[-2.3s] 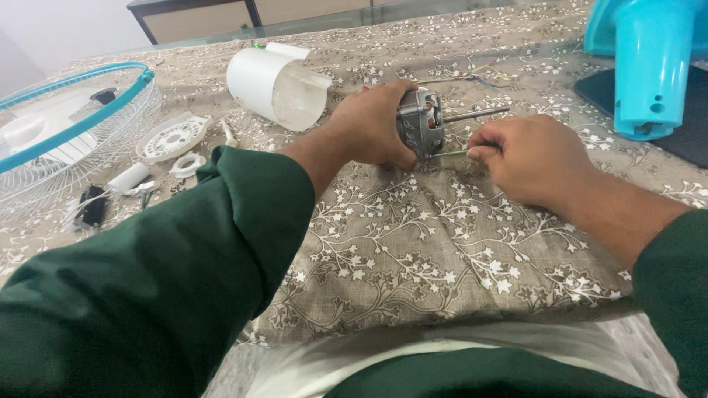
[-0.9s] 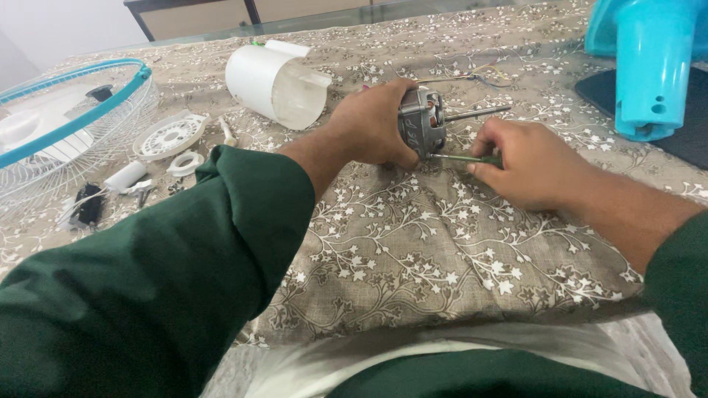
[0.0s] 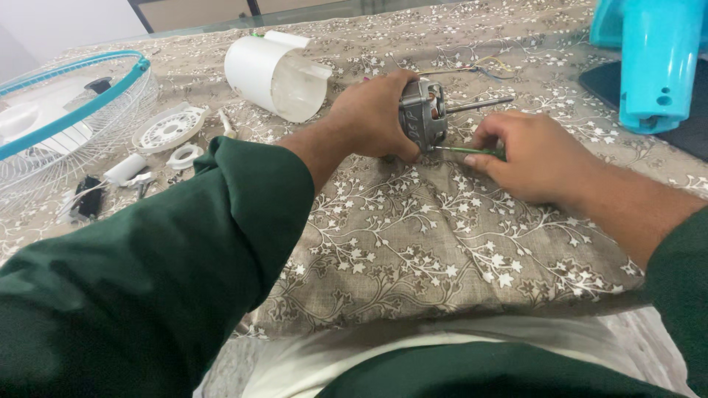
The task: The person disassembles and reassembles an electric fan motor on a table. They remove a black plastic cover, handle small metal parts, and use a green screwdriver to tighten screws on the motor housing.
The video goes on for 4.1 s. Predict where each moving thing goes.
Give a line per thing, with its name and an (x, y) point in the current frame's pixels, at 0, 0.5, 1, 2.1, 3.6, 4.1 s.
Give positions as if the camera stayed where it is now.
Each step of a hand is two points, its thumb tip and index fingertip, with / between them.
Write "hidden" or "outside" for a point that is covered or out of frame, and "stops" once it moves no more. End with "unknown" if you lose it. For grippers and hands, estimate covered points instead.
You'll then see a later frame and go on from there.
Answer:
green screwdriver: (471, 150) (464, 145) (465, 148) (478, 155) (416, 201) (423, 202)
left hand: (409, 159)/(410, 79) (410, 162)/(411, 80) (422, 160)/(420, 63) (166, 192)/(159, 190) (195, 205)/(194, 210) (309, 163)/(308, 172)
right hand: (470, 162)/(482, 155) (472, 143)/(477, 144) (473, 145)/(481, 146) (468, 152)/(488, 156) (398, 222)/(421, 197) (436, 160)/(463, 110)

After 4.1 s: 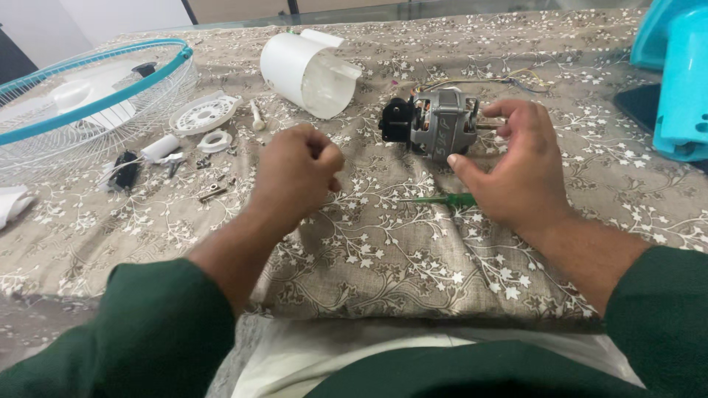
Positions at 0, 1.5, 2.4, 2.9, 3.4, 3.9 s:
left hand: (335, 152)/(333, 161) (430, 161)/(417, 159) (430, 167)/(417, 162) (431, 167)/(417, 166) (428, 167)/(420, 163) (431, 168)/(419, 159)

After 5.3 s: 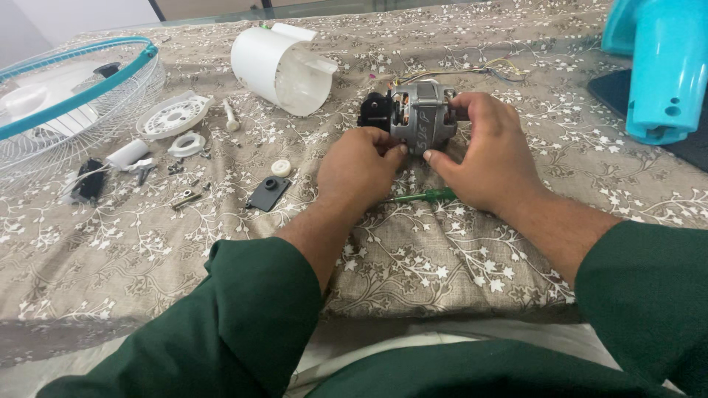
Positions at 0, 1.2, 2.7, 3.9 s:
green screwdriver: (420, 196) (420, 196) (420, 196) (354, 167)
left hand: (405, 156)/(394, 150) (402, 152)/(394, 150) (408, 153)/(399, 160) (305, 175)/(304, 176)
right hand: (434, 157)/(460, 105) (433, 158)/(459, 105) (432, 156)/(458, 104) (441, 136)/(472, 103)

